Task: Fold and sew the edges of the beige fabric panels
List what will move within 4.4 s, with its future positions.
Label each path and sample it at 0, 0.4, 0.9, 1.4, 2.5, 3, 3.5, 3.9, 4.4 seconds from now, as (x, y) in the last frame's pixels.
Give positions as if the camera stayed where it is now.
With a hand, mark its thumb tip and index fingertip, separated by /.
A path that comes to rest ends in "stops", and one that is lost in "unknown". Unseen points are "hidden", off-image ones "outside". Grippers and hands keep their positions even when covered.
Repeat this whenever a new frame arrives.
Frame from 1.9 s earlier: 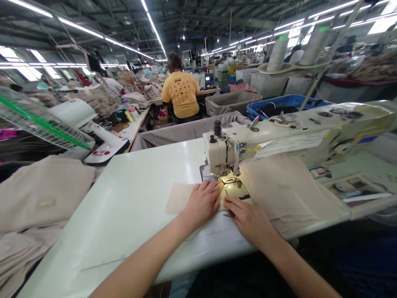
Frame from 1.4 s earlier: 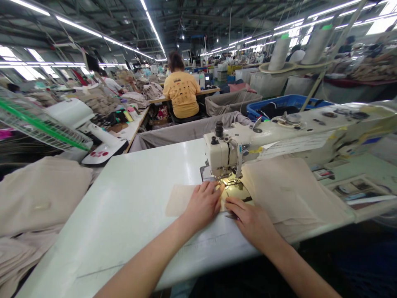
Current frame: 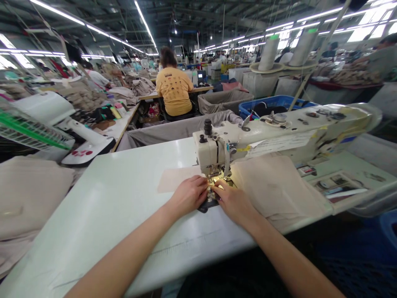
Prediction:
beige fabric panel: (184, 179) (184, 177) (184, 177) (214, 226) (206, 196) (207, 199) (199, 199) (187, 177) hidden
small metal thread snips: (216, 199) (218, 203) (217, 203) (222, 213) (233, 197) (228, 203) (228, 205) (231, 212) (272, 215)
left hand: (209, 191)/(211, 190) (207, 190)/(213, 184) (205, 190)/(210, 183) (210, 209)/(215, 205) (208, 202)/(210, 190) (210, 211)/(212, 194) (202, 215)/(205, 197) (190, 203)/(197, 193) (196, 191)/(199, 182)
right hand: (219, 196)/(211, 191) (222, 203)/(213, 195) (221, 203)/(213, 195) (225, 212)/(215, 207) (231, 196)/(224, 189) (233, 206)/(224, 198) (232, 206)/(224, 199) (235, 212)/(223, 201) (267, 215)/(258, 209)

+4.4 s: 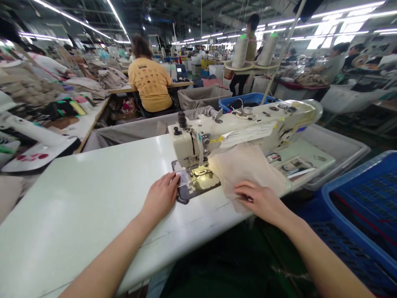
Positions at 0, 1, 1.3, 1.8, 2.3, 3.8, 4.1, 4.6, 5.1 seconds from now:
beige fabric panel: (241, 169) (219, 190) (180, 215) (175, 202) (178, 202) (175, 212) (175, 212) (176, 212) (174, 211)
small metal thread snips: (245, 199) (223, 238) (225, 236) (216, 206) (220, 202) (212, 206) (212, 206) (213, 206) (211, 203)
left hand: (176, 186)/(180, 177) (206, 218)/(215, 219) (157, 239)/(171, 230) (154, 213)/(158, 217) (153, 213)/(156, 218) (141, 223)/(152, 216) (142, 222)/(152, 215) stops
right hand: (241, 199)/(234, 195) (216, 234)/(210, 223) (220, 256)/(206, 222) (206, 208)/(204, 188) (205, 201)/(215, 202) (198, 208)/(198, 206) (198, 208)/(199, 206) (199, 209)/(200, 206) (198, 204)/(198, 203)

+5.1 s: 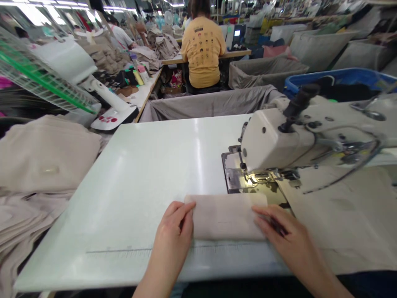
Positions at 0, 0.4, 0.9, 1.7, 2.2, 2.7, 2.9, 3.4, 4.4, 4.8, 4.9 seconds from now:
beige fabric panel: (226, 217) (225, 215) (224, 215) (227, 213) (234, 182) (233, 175) (234, 182) (234, 172) (234, 174) (235, 168) (233, 168)
small metal thread snips: (277, 226) (275, 223) (273, 221) (266, 226) (256, 224) (248, 213) (250, 222) (251, 212) stops
left hand: (190, 211)/(198, 206) (192, 208)/(198, 204) (192, 208)/(196, 204) (196, 202)/(198, 199) (239, 175)/(235, 160) (239, 170)/(238, 157) (241, 178)/(239, 161) (238, 166)/(242, 157) (238, 167)/(239, 158) (241, 181)/(241, 181) (245, 200)/(248, 199)
right hand: (257, 219)/(253, 214) (259, 215)/(254, 218) (257, 213)/(255, 219) (259, 219)/(259, 217) (251, 221)/(250, 211) (247, 213)/(249, 211) (249, 220)/(251, 219) (250, 211)/(249, 208) (251, 209)/(249, 208) (255, 212)/(248, 202) (257, 214)/(248, 199)

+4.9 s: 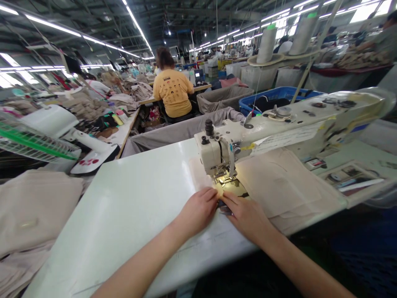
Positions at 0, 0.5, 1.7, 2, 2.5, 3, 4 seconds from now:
beige fabric panel: (203, 178) (201, 169) (193, 207) (193, 207) (190, 189) (188, 183) (190, 224)
small metal thread snips: (225, 209) (221, 198) (231, 216) (231, 220) (223, 199) (223, 205) (231, 200)
left hand: (216, 201)/(219, 199) (213, 190)/(218, 189) (224, 221)/(230, 212) (223, 221)/(228, 210) (216, 199)/(220, 194) (213, 192)/(217, 185) (200, 205)/(213, 201)
right hand: (229, 210)/(221, 201) (222, 198)/(216, 191) (233, 214)/(222, 205) (235, 217)/(224, 207) (225, 197)/(219, 192) (224, 205)/(220, 197) (233, 201)/(227, 195)

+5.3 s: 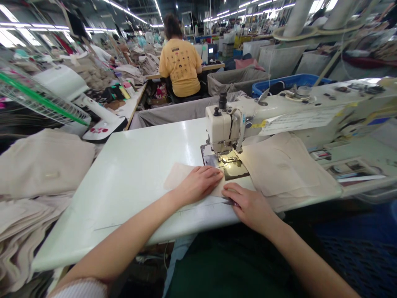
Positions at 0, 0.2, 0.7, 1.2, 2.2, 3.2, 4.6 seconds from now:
small metal thread snips: (230, 200) (237, 190) (232, 172) (233, 184) (230, 189) (230, 204) (228, 189)
left hand: (217, 184)/(224, 177) (211, 179)/(219, 171) (206, 177)/(213, 166) (212, 184)/(213, 166) (211, 193)/(211, 164) (217, 188)/(223, 177) (220, 176)/(223, 165)
right hand: (237, 203)/(222, 195) (235, 191)/(226, 187) (226, 175)/(224, 170) (224, 191)/(223, 171) (224, 194)/(222, 171) (238, 204)/(222, 198) (235, 189)/(222, 184)

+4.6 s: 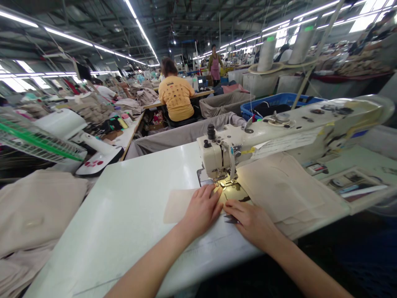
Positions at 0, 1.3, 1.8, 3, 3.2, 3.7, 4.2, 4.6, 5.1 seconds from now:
beige fabric panel: (194, 205) (191, 183) (191, 182) (220, 217) (216, 205) (215, 202) (213, 202) (204, 207) (184, 150)
small metal thread snips: (231, 219) (226, 201) (227, 208) (231, 217) (226, 205) (240, 217) (240, 217) (240, 218) (286, 220)
left hand: (220, 204)/(223, 191) (216, 193)/(218, 195) (215, 194)/(219, 190) (218, 208)/(222, 202) (215, 197)/(218, 194) (222, 221)/(226, 208) (223, 228)/(225, 207) (212, 238)/(218, 221) (205, 210)/(214, 197)
right hand: (239, 218)/(224, 213) (228, 201)/(218, 197) (234, 209)/(220, 198) (236, 216)/(225, 211) (230, 205)/(221, 202) (243, 218)/(235, 213) (241, 217)/(234, 212) (242, 219)/(234, 214) (284, 219)/(269, 210)

